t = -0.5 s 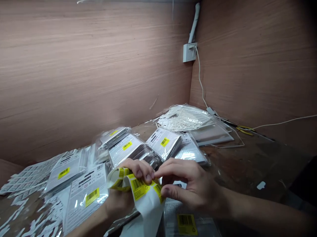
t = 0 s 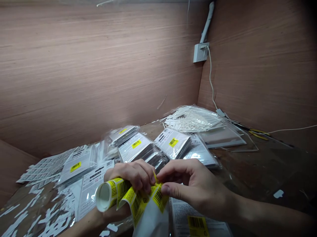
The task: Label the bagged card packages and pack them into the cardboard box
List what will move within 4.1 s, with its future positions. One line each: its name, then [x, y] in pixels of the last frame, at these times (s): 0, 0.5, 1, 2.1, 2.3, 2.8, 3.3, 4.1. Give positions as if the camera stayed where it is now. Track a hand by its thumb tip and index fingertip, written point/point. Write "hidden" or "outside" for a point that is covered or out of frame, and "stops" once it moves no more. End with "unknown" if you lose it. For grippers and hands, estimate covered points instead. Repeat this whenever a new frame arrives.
roll of yellow barcode labels: [126, 196] [125, 205] [127, 197] [124, 166] [124, 165] [133, 177] [157, 231] [17, 171]
single yellow barcode label: [159, 196] [157, 194] [157, 196] [197, 151] [194, 152] [197, 152] stops
left hand: [137, 199]/[140, 195] [126, 215]/[141, 204] [136, 214]/[140, 196] [121, 156]/[127, 161] [123, 158]/[128, 160] [149, 178]/[144, 177] [165, 206]/[167, 199] [43, 167]/[31, 172]
right hand: [158, 195]/[154, 184] [159, 193]/[152, 186] [164, 192]/[156, 189] [196, 150]/[197, 151] [196, 150]/[198, 149] [196, 145]/[199, 146] [154, 209]/[139, 214] [155, 129]/[154, 130]

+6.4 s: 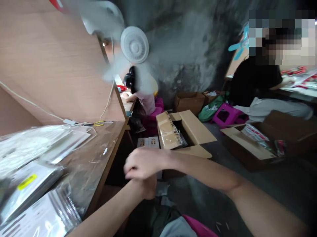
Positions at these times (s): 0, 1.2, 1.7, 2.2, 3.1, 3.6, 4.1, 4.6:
large open cardboard box: [182, 137] [179, 145] [185, 175] [209, 180] stops
bagged bundle of cards: hidden [185, 144] [185, 144] [194, 165] [147, 164] [150, 189] [154, 199] [158, 199]
left hand: [163, 170]/[158, 163] [170, 154]/[171, 162] [162, 187]/[167, 197] [172, 204]/[170, 220] [129, 178]/[122, 172] [149, 191]/[134, 171] [154, 201]/[144, 192] [159, 198]/[149, 192]
right hand: [130, 172]/[132, 174] [186, 163]/[187, 159] [190, 175]/[190, 171] [186, 151]/[186, 148] [172, 185]/[170, 139] [158, 203]/[172, 171] [163, 218]/[177, 175] [167, 209]/[188, 172]

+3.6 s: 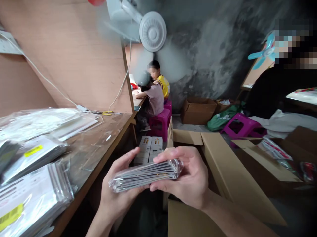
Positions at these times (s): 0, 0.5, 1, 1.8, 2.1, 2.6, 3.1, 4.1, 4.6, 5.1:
bagged bundle of cards: [146, 176] [152, 186] [161, 187] [180, 186] [193, 184] [231, 170] [267, 156] hidden hidden hidden
bagged bundle of cards: hidden hidden hidden hidden hidden hidden hidden [191, 186] [182, 189] [194, 187]
left hand: [145, 180]/[132, 155] [149, 189]/[140, 176] [155, 187]/[145, 177] [166, 184]/[158, 175] [177, 185]/[171, 173] [212, 184]/[201, 165] [197, 186]/[181, 165] unknown
right hand: [153, 190]/[174, 154] [157, 206]/[179, 160] [162, 197]/[194, 154] [179, 193]/[200, 160] [191, 188]/[208, 162] [231, 172]/[227, 156] [271, 155]/[267, 149] [190, 157]/[184, 150] [175, 183]/[174, 180] [204, 162]/[201, 156]

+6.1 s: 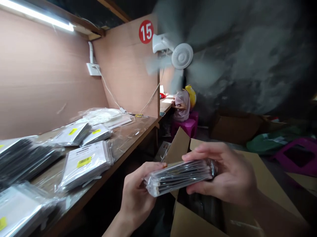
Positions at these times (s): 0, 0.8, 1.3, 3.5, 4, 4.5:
bagged bundle of cards: [181, 176] [173, 184] [169, 188] hidden hidden outside
bagged bundle of cards: hidden hidden hidden [198, 185] [198, 178] [159, 175]
left hand: [163, 179]/[165, 168] [163, 194]/[159, 174] [162, 200]/[159, 176] unknown
right hand: [185, 188]/[195, 152] [185, 216]/[209, 157] [182, 223]/[204, 166] [198, 172]/[200, 171] [206, 175]/[204, 171] [167, 176]/[160, 165]

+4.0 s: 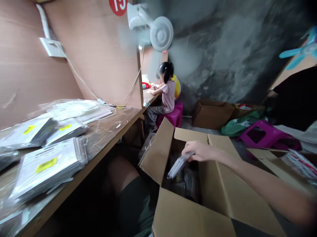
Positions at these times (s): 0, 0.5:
bagged bundle of cards: [179, 165] [133, 171]
right hand: [186, 160]/[185, 157] [142, 170]/[133, 161]

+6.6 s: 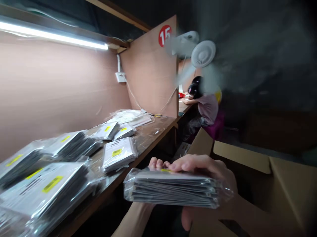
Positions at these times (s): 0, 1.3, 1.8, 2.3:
right hand: [179, 235]/[185, 167] [167, 157]/[162, 154] unknown

